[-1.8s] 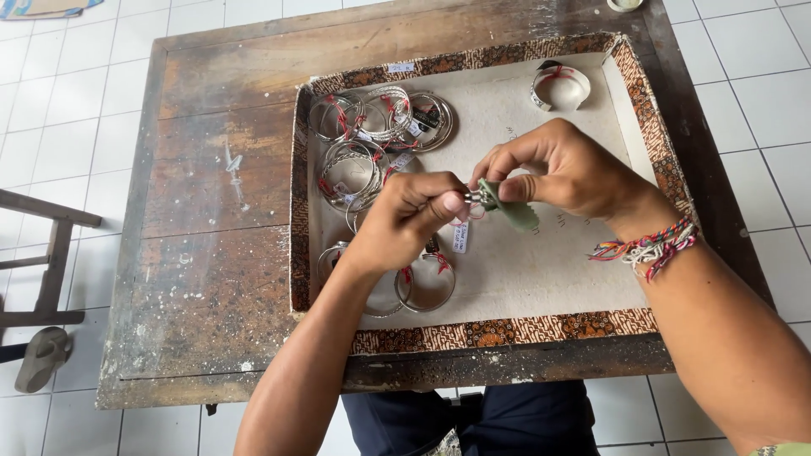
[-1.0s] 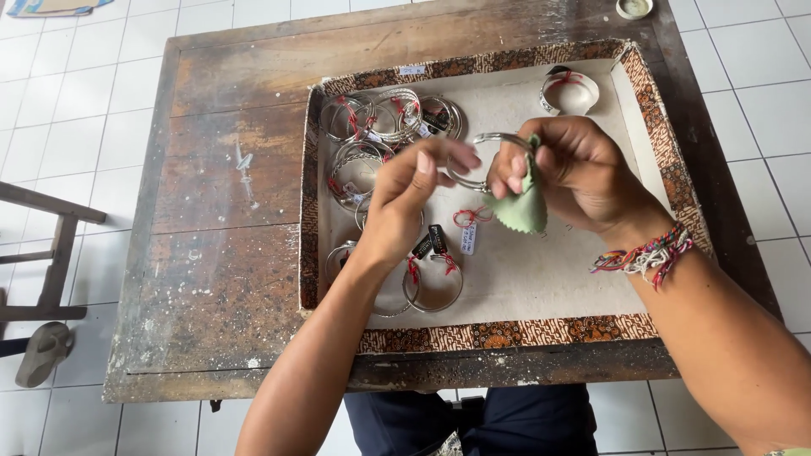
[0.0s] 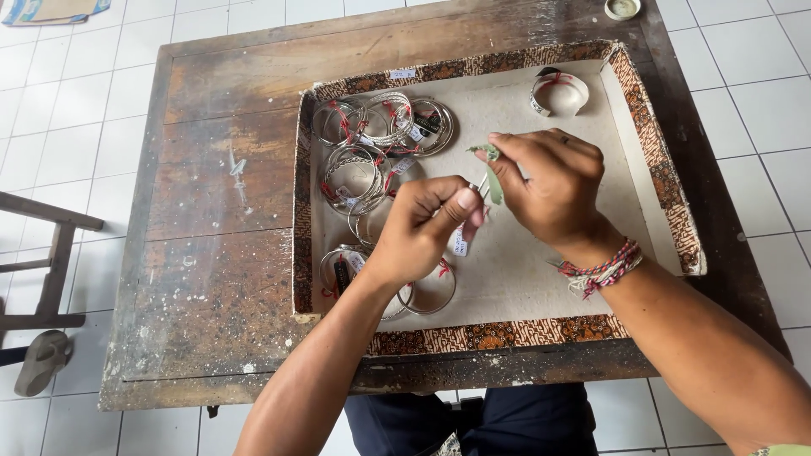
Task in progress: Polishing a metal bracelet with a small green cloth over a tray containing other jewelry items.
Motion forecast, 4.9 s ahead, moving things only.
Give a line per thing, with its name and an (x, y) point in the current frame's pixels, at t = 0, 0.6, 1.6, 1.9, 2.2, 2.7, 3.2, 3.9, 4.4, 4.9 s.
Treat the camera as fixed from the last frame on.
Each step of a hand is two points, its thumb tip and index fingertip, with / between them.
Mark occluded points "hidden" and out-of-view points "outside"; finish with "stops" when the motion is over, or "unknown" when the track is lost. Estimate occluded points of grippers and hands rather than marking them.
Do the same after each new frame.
silver multi-band cuff bracelet: (484, 182) (483, 184) (486, 187) (482, 184) (485, 181) (470, 174) (475, 180) (479, 173) (483, 174) (480, 162)
small green polishing cloth: (492, 171) (479, 163) (479, 173) (476, 167) (485, 178) (486, 179) (486, 169) (493, 167) (497, 164) (476, 177)
left hand: (481, 193)/(485, 228) (490, 200)/(489, 231) (494, 198)/(486, 223) (486, 198)/(484, 224) (495, 199)/(490, 220) (469, 180)/(478, 211) (473, 183)/(475, 222) (475, 189)/(466, 225) (469, 186)/(465, 225) (471, 187)/(473, 225)
right hand: (488, 145)/(489, 140) (480, 148)/(483, 154) (470, 156)/(474, 161) (472, 158)/(479, 157) (476, 157)/(485, 157) (467, 152)/(474, 149) (476, 149)/(479, 145) (490, 135)/(494, 136) (492, 133)/(492, 133) (474, 157)/(486, 190)

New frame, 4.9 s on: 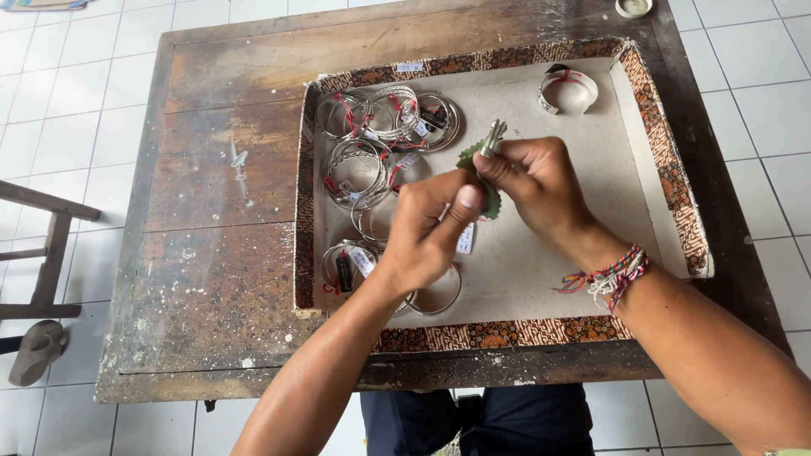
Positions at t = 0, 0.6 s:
right hand: (479, 152)/(490, 186) (485, 140)/(499, 139)

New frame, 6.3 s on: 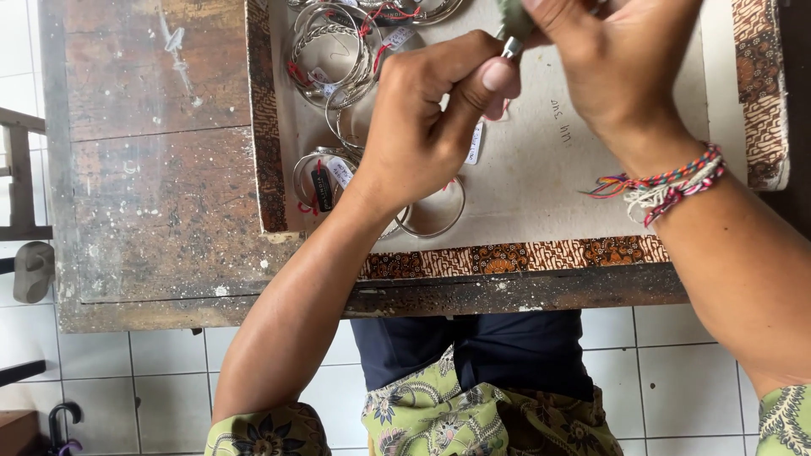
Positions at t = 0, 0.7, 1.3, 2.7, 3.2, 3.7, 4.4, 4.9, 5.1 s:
silver multi-band cuff bracelet: (512, 43) (508, 33) (513, 21) (509, 18) (513, 21) (510, 19) (500, 11) (480, 32) (500, 41)
small green polishing cloth: (513, 18) (518, 5) (516, 1) outside outside (522, 0) (521, 5) (473, 16) (476, 25)
left hand: (503, 64)/(506, 104) (475, 40)/(484, 92) (490, 51)/(492, 101) (492, 48)/(497, 90) (499, 53)/(502, 92) (496, 47)/(501, 84) (479, 39)/(488, 85) (476, 36)/(491, 76) (497, 55)/(498, 95)
right hand: outside/(557, 12) outside outside outside outside outside outside (528, 9)/outside (505, 5)/(484, 11)

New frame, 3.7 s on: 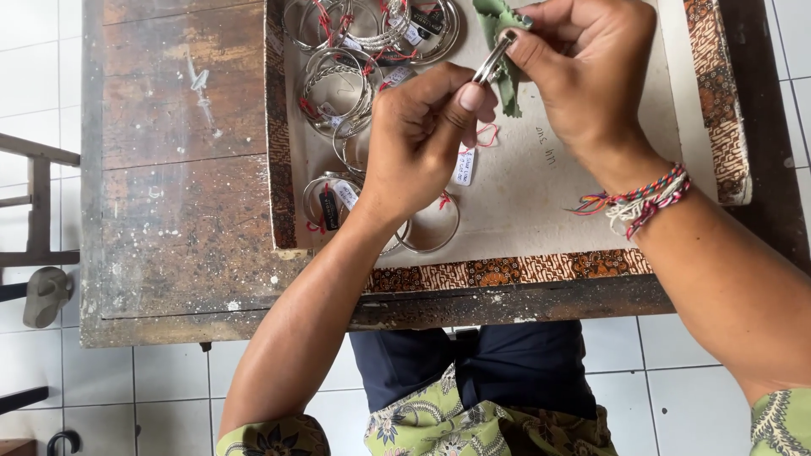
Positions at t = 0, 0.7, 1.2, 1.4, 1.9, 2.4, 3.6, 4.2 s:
silver multi-band cuff bracelet: (493, 61) (484, 55) (467, 73) (485, 80) (488, 72) (482, 79) (475, 76) (483, 97)
small green polishing cloth: (504, 44) (503, 49) (460, 60) (464, 67) (497, 50) (469, 57) (494, 69) (526, 122)
left hand: (479, 86)/(486, 115) (464, 80)/(475, 117) (463, 77)/(478, 109) (481, 92)/(485, 125) (476, 93)/(480, 128) (481, 97)/(488, 114) (444, 79)/(449, 114) (453, 88)/(454, 130)
right hand: (500, 29)/(517, 22) (498, 28)/(520, 19) (504, 55)/(469, 36) (488, 50)/(470, 55) (525, 35)/(505, 22) (503, 46)/(483, 52) (516, 47)/(502, 40) (509, 95)/(502, 102)

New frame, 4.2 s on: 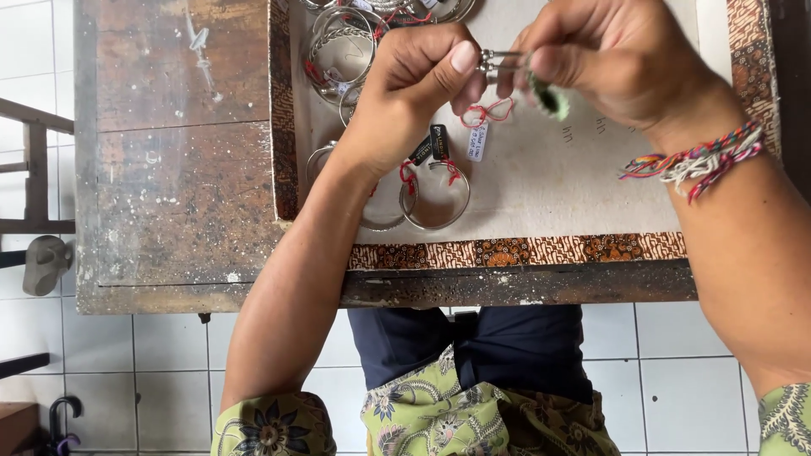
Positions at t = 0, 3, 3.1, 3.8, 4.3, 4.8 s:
small green polishing cloth: (546, 94) (515, 100) (517, 99) (524, 86) (521, 81) (519, 98)
left hand: (474, 50)/(471, 98) (495, 72)/(486, 109) (495, 71)/(487, 107) (506, 75)/(494, 112) stops
right hand: (531, 63)/(522, 73) (513, 75)/(500, 83) (518, 66)/(508, 74) (525, 63)/(518, 68) (528, 58)/(520, 62) (523, 71)/(520, 81)

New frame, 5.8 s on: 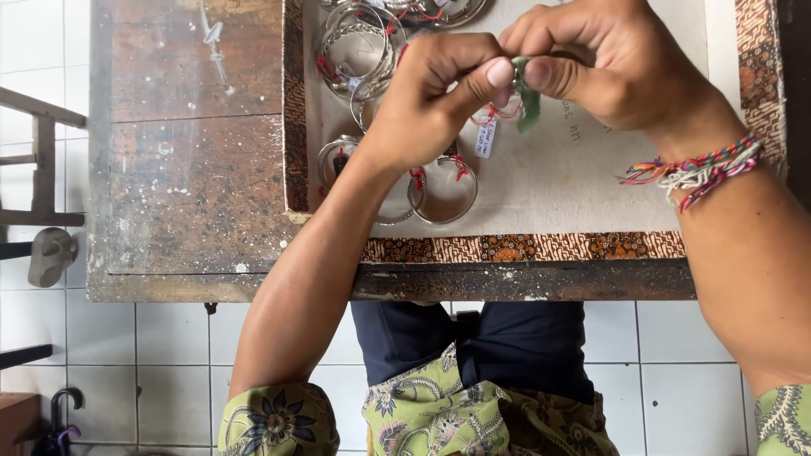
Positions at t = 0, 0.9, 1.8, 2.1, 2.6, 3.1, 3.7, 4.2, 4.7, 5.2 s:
silver multi-band cuff bracelet: (517, 72) (514, 58) (518, 58) (510, 68) (515, 50) (516, 70) (522, 57) (518, 72) (517, 57) (517, 68)
small green polishing cloth: (527, 96) (529, 74) (529, 76) (517, 96) (536, 63) (526, 99) (546, 67) (523, 96) (535, 68) (521, 92)
left hand: (514, 66)/(505, 103) (503, 53)/(492, 94) (506, 59)/(497, 96) (505, 59)/(496, 97) (499, 50)/(492, 87) (512, 66)/(500, 103) (507, 62)/(497, 99) (515, 68)/(505, 105) (503, 56)/(495, 96) (513, 67)/(505, 102)
right hand: (528, 67)/(526, 82) (532, 54)/(530, 69) (532, 57)/(524, 73) (524, 65)/(519, 77) (542, 44)/(529, 56) (522, 71)/(524, 89) (553, 51)/(546, 58) (523, 77)/(525, 93) (544, 53)/(536, 67) (521, 73)/(521, 87)

